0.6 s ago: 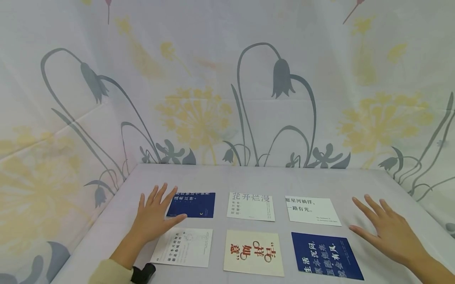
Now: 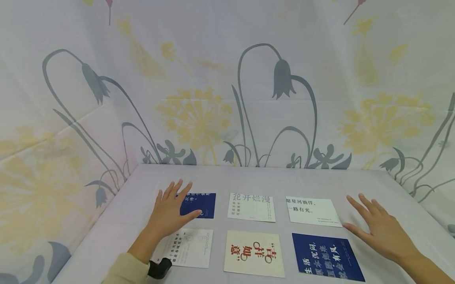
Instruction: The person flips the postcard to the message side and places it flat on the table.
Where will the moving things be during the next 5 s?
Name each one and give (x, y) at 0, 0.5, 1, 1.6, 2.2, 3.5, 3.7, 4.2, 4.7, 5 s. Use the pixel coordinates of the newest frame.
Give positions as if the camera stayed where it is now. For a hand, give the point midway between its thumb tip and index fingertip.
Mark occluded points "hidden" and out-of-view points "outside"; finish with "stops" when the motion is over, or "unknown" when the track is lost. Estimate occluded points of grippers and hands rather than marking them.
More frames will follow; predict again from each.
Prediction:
right hand: (346, 208) (340, 207) (335, 205) (331, 205) (329, 203) (324, 204) stops

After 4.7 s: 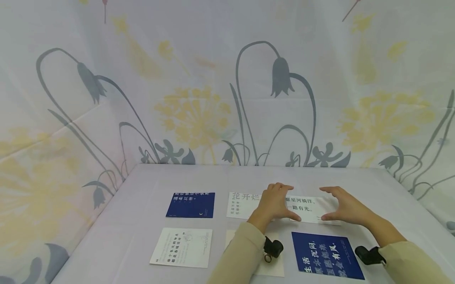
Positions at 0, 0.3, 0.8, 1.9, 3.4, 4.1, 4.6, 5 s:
white postcard with two lines of dark text: (312, 210) (312, 210) (312, 210) (312, 210) (313, 207) (313, 198) stops
left hand: (297, 202) (295, 205) (294, 207) (296, 210) (295, 203) (290, 195) stops
right hand: (320, 203) (322, 205) (324, 212) (325, 215) (333, 201) (337, 201) (338, 197) (340, 196)

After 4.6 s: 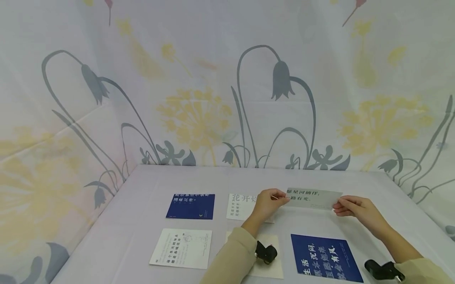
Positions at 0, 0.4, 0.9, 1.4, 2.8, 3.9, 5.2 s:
white postcard with two lines of dark text: (313, 198) (313, 199) (313, 201) (311, 205) (308, 209) stops
left hand: (290, 198) (289, 197) (288, 197) (287, 200) (285, 204) (285, 207) (294, 210)
right hand: (337, 200) (339, 199) (338, 199) (337, 201) (331, 208) (331, 211) (331, 216)

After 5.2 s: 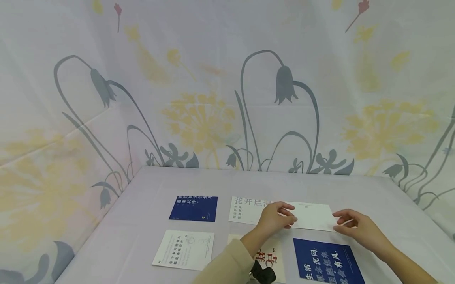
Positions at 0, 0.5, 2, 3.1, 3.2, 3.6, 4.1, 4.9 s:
navy postcard with large white and pale blue characters: (328, 262) (328, 262) (328, 262) (327, 260) (326, 259) (327, 256) (326, 246) (326, 242)
left hand: (296, 213) (299, 225) (310, 264) (306, 259) (306, 258) (304, 250) (300, 241) (297, 236)
right hand: (334, 220) (338, 230) (339, 270) (342, 265) (341, 260) (342, 247) (349, 244) (357, 246)

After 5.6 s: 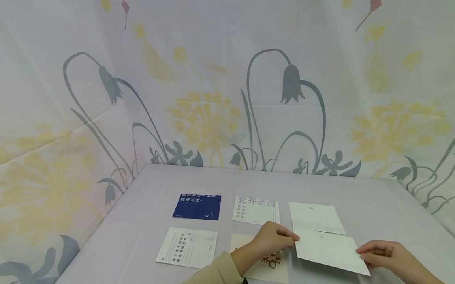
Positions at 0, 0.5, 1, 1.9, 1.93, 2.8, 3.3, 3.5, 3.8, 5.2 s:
navy postcard with large white and pale blue characters: (329, 251) (329, 252) (329, 257) (327, 262) (327, 262) (322, 263) stops
left hand: (297, 242) (299, 240) (300, 245) (301, 250) (301, 250) (295, 237) (283, 225) (276, 223) (265, 217) (241, 204)
right hand: (360, 252) (359, 242) (355, 249) (355, 253) (355, 253) unknown

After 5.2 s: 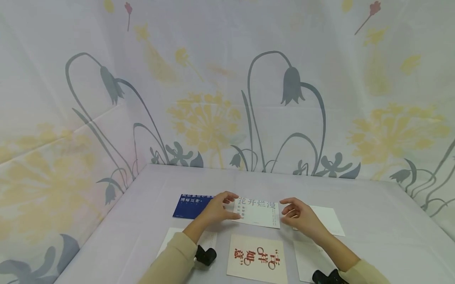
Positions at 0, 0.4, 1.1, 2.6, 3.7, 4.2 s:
white postcard with large gray heading: (256, 212) (256, 212) (255, 212) (256, 210) (257, 203) (256, 199)
left hand: (241, 205) (241, 207) (241, 213) (242, 211) (240, 200) (235, 195)
right hand: (281, 210) (275, 211) (269, 217) (272, 212) (280, 197) (281, 201)

